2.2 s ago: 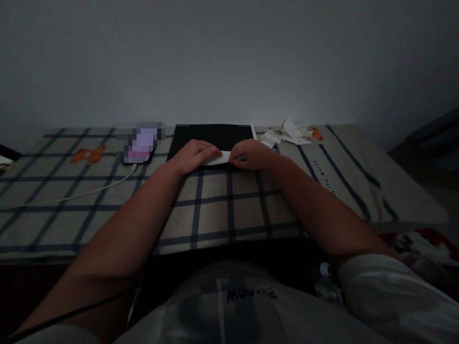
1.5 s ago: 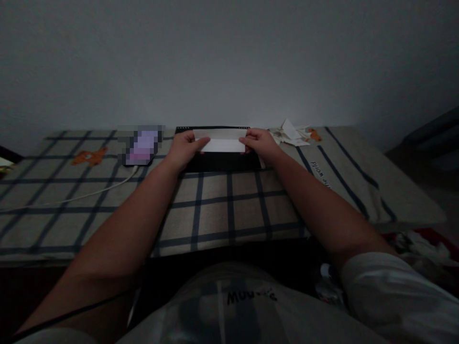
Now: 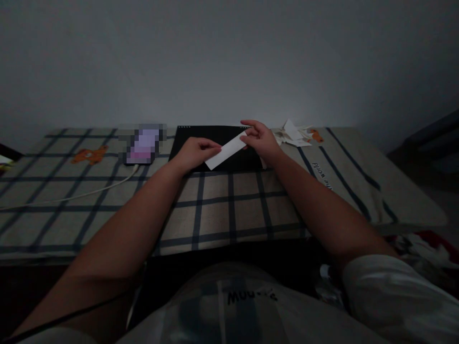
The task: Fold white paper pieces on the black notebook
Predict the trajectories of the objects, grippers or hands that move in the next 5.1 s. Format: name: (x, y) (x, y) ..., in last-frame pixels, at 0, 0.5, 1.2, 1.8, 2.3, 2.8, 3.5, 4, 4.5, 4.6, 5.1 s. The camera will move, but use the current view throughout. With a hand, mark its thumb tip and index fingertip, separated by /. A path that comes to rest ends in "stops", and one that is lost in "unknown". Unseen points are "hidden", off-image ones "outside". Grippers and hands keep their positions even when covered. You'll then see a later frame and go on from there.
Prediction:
folded white paper sheet: (227, 150) (229, 141) (224, 139) (228, 136) (232, 136) (229, 137) (225, 136) (225, 133) (231, 149) (230, 150) (224, 166)
left hand: (224, 151)/(220, 150) (228, 147)/(220, 147) (231, 150)/(227, 144) (223, 137)/(215, 141) (217, 133)/(202, 139) (221, 137)/(220, 133) (210, 137)/(197, 138) (208, 138)/(203, 135) (210, 140)/(208, 143) (215, 146)/(210, 143) (224, 148)/(224, 153)
right hand: (235, 137)/(236, 125) (226, 138)/(233, 144) (224, 146)/(225, 138) (229, 142)/(236, 142) (233, 140)/(241, 139) (232, 145)/(232, 143) (237, 140)/(246, 141) (240, 135)/(247, 133) (239, 134)/(245, 137) (239, 136)/(244, 135) (232, 147)/(232, 135)

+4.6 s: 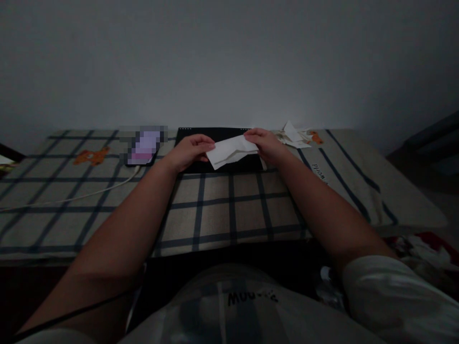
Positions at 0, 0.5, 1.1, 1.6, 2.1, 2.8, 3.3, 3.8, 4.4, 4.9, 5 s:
folded white paper sheet: (231, 151) (225, 167) (225, 158) (225, 162) (225, 161) (227, 161) (228, 160) (223, 152) stops
left hand: (216, 147)/(211, 145) (225, 149)/(224, 154) (226, 148)/(218, 151) (225, 144)/(220, 148) (226, 144)/(216, 151) (226, 142)/(218, 149) (222, 139)/(217, 144) (218, 139)/(213, 144) (219, 139)/(215, 144) (221, 145)/(214, 148) (221, 145)/(213, 148)
right hand: (239, 138)/(245, 137) (233, 148)/(233, 137) (231, 142)/(233, 140) (228, 146)/(229, 142) (228, 145)/(233, 148) (226, 145)/(235, 147) (228, 144)/(236, 145) stops

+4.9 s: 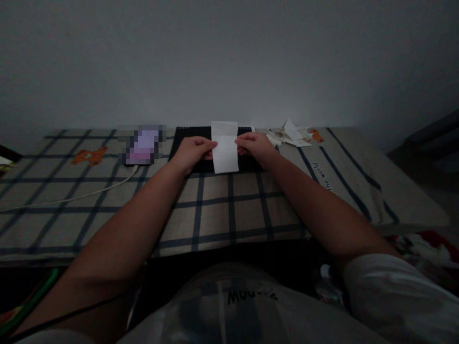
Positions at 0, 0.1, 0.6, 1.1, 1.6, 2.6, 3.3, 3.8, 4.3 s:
folded white paper sheet: (225, 147) (224, 148) (224, 149) (225, 143) (224, 138) (228, 129) (229, 126) stops

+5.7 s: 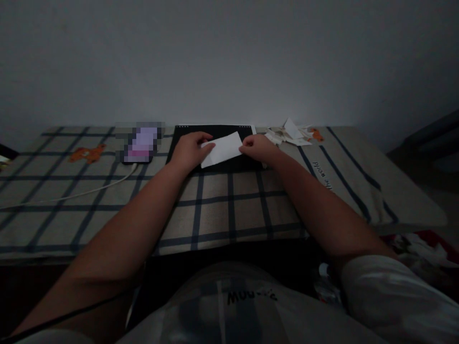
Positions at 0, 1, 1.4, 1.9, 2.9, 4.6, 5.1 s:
left hand: (212, 146)/(213, 141) (232, 162)/(229, 150) (221, 155)/(225, 145) (222, 155)/(224, 147) (222, 156)/(224, 145) (223, 155)/(223, 144) (230, 156)/(226, 143)
right hand: (240, 150)/(244, 152) (236, 154)/(224, 147) (237, 152)/(225, 148) (236, 150)/(229, 151) (232, 153)/(223, 146) (235, 148)/(233, 149) (235, 149)/(229, 145)

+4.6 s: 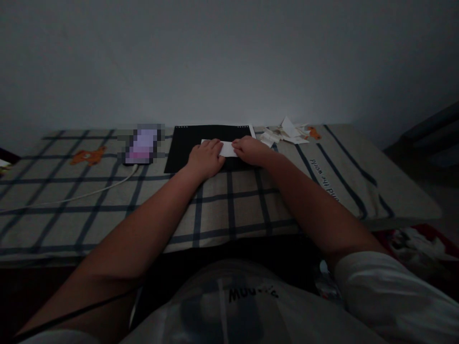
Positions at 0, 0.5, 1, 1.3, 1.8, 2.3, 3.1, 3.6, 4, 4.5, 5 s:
left hand: (222, 155)/(222, 144) (229, 156)/(225, 143) (232, 154)/(222, 144) (231, 154)/(221, 145) (221, 152)/(219, 144) (224, 161)/(223, 145) (227, 165)/(224, 145) (227, 165)/(225, 146) (226, 160)/(225, 145) stops
right hand: (233, 148)/(232, 149) (234, 149)/(228, 145) (238, 145)/(235, 145) (238, 145)/(239, 146) (236, 152)/(235, 155) (232, 157)/(231, 160) (232, 155)/(231, 159) (232, 154)/(231, 158) (232, 156)/(232, 161) (231, 149)/(231, 154) (230, 146)/(231, 151)

